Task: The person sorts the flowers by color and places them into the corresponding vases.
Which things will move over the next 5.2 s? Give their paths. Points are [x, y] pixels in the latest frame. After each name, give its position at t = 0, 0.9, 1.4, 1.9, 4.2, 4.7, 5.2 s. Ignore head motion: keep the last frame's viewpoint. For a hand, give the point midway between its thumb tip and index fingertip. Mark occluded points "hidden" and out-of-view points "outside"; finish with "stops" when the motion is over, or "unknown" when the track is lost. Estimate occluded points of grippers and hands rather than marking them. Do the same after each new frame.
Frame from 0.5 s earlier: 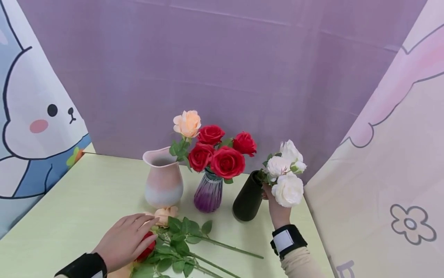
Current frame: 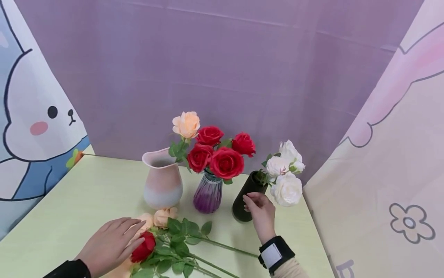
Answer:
peach rose: [182, 225] [182, 225] [182, 225] [180, 226] hidden [167, 205] [165, 180]
left hand: [143, 229] [144, 241] [142, 245] [142, 246] [135, 243] [136, 234] [141, 223]
right hand: [244, 194] [212, 219] [207, 229] [208, 236] unknown

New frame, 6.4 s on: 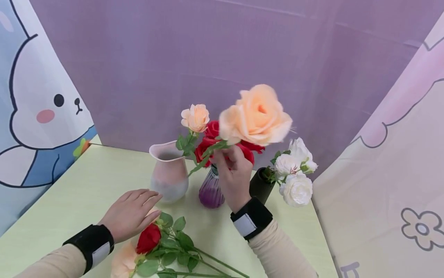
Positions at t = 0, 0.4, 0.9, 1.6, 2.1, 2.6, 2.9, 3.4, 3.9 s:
peach rose: [241, 130] [278, 127] [253, 131] [225, 136] [200, 135] [179, 141] [167, 145] stops
left hand: [159, 203] [159, 205] [159, 208] [158, 209] [158, 210] [160, 210] [159, 211] [157, 211] [153, 217]
right hand: [215, 152] [227, 142] unknown

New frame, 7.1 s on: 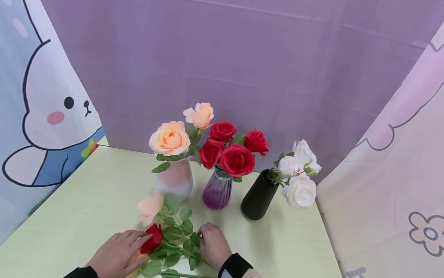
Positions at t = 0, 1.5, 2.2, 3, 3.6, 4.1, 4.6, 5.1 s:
peach rose: hidden [197, 168] [239, 131] [278, 126] [233, 135] [208, 140] [197, 140] [195, 137]
left hand: [148, 243] [152, 218] [152, 209] [152, 212] [151, 215] stops

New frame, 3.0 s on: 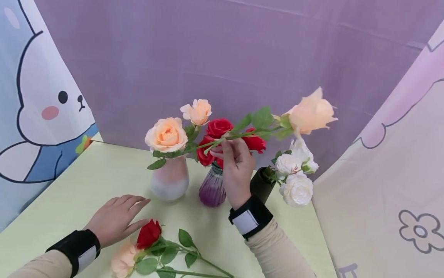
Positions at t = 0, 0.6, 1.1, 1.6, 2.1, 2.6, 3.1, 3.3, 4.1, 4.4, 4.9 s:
peach rose: [277, 124] [231, 132] [206, 138] [195, 137] [192, 135] stops
left hand: [148, 210] [146, 213] [146, 214] [146, 215] [148, 216] [149, 218] [148, 223] [148, 225] [152, 233] stops
right hand: [220, 146] [192, 150] [180, 155] [178, 158] [181, 159] [184, 176] [188, 191] [187, 197] [187, 225] [188, 233] [185, 243]

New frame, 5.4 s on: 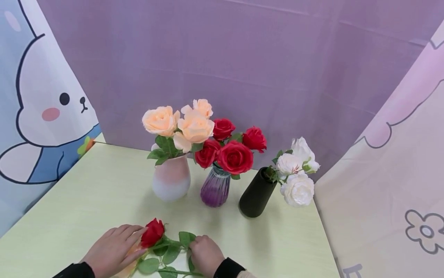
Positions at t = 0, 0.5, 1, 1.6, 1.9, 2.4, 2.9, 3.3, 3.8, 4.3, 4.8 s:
red rose: [169, 227] [175, 215] [188, 199] [219, 177] [235, 170] [266, 163] [255, 165] [247, 166] [242, 164] stops
left hand: [149, 236] [146, 225] [151, 217] [155, 208] [156, 203] [155, 200] unknown

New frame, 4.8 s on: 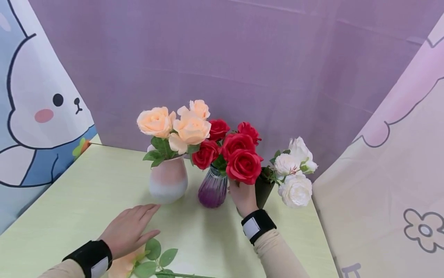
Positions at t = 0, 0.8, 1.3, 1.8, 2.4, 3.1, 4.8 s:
peach rose: [137, 265] [137, 265] [137, 265] [137, 265] [137, 265] [137, 265] [152, 246]
left hand: [157, 216] [144, 220] [140, 229] [139, 234] [134, 240] [132, 248] unknown
right hand: [228, 171] [219, 187] [211, 195] [201, 206] [187, 228] [173, 256] [181, 247]

